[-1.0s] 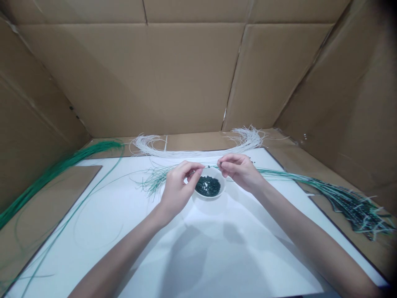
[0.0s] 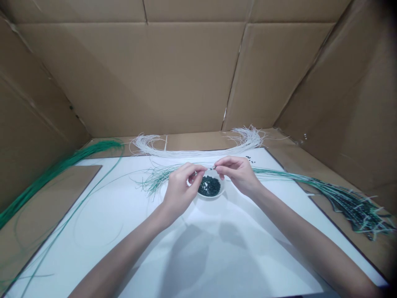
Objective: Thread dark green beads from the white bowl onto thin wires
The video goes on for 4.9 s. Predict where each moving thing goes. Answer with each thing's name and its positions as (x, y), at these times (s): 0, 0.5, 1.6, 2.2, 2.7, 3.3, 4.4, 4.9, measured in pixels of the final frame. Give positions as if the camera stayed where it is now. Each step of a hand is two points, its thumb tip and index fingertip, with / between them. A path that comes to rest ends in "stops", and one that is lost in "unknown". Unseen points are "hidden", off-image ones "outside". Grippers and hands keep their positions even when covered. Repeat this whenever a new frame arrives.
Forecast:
left hand: (201, 174)/(207, 175) (200, 174)/(207, 176) (199, 174)/(205, 175) (200, 174)/(206, 175) (198, 173)/(204, 174) (198, 171)/(201, 169) (200, 171)/(201, 174) (199, 171)/(201, 174)
right hand: (216, 170)/(217, 167) (216, 170)/(217, 168) (215, 171)/(215, 171) (216, 171)/(215, 170) (210, 177)/(207, 161) (213, 188)/(211, 190) (221, 165)/(219, 161) (220, 167)/(219, 162)

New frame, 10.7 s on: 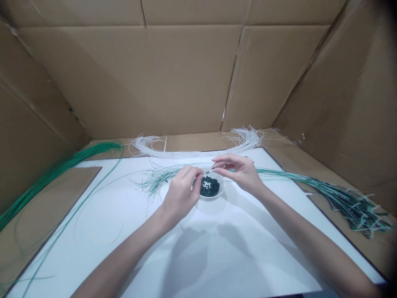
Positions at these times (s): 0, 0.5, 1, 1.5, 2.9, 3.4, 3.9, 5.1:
right hand: (215, 171)/(213, 163) (215, 172)/(213, 164) (215, 172)/(212, 164) (215, 172)/(212, 164) (216, 172)/(212, 167) (216, 170)/(213, 166) (216, 172)/(212, 167) (214, 176)/(211, 173)

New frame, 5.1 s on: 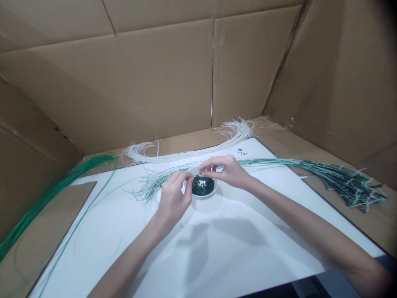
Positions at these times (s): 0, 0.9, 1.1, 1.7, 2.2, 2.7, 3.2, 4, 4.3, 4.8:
thin wire with dark green beads: (196, 175) (187, 167) (188, 169) (189, 167) (191, 169) (192, 170) (192, 170) (194, 172) stops
left hand: (190, 180)/(193, 182) (184, 171)/(185, 173) (183, 172)/(185, 175) (183, 172)/(185, 175) (182, 174)/(185, 176) (185, 176)/(188, 176) (184, 175)/(188, 176) (186, 177)/(191, 178) stops
right hand: (202, 175)/(200, 173) (203, 189)/(201, 192) (203, 187)/(202, 189) (198, 175)/(196, 178) (206, 165)/(203, 163) (207, 167)/(206, 164) (206, 168)/(206, 164) (203, 168)/(203, 169) stops

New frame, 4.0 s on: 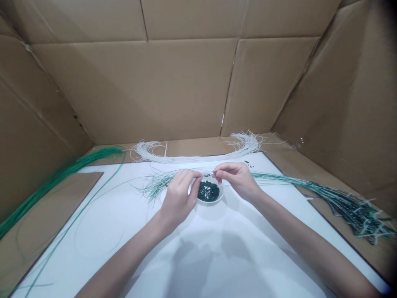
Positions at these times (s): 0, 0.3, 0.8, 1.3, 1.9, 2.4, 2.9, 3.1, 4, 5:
right hand: (215, 174)/(215, 174) (215, 175)/(214, 175) (215, 174)/(214, 174) (213, 177)/(212, 178) (210, 180)/(208, 180) (212, 180)/(209, 180) (209, 184)/(209, 183) (211, 184)/(209, 183) (215, 181)/(211, 181) (215, 181)/(209, 181)

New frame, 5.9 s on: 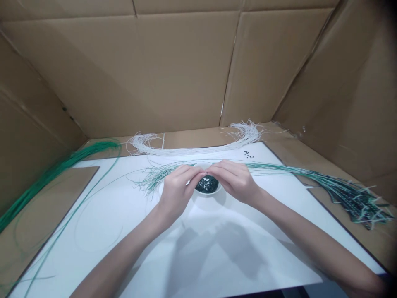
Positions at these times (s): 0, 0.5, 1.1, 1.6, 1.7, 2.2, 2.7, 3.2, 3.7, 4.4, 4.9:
left hand: (203, 175)/(206, 174) (204, 174)/(205, 177) (204, 175)/(206, 177) (204, 176)/(207, 178) (204, 176)/(207, 178) (203, 175)/(207, 175) (208, 180)/(208, 168) (198, 169)/(195, 162) (195, 167)/(198, 171) (192, 174)/(198, 184) (182, 164)/(189, 173)
right hand: (213, 174)/(206, 176) (213, 176)/(208, 176) (214, 176)/(209, 177) (215, 175)/(207, 176) (214, 175)/(207, 176) (213, 175)/(207, 174) (213, 173)/(209, 174) (213, 167)/(212, 167) (209, 171)/(208, 172) (209, 172)/(211, 174) (213, 170)/(214, 172)

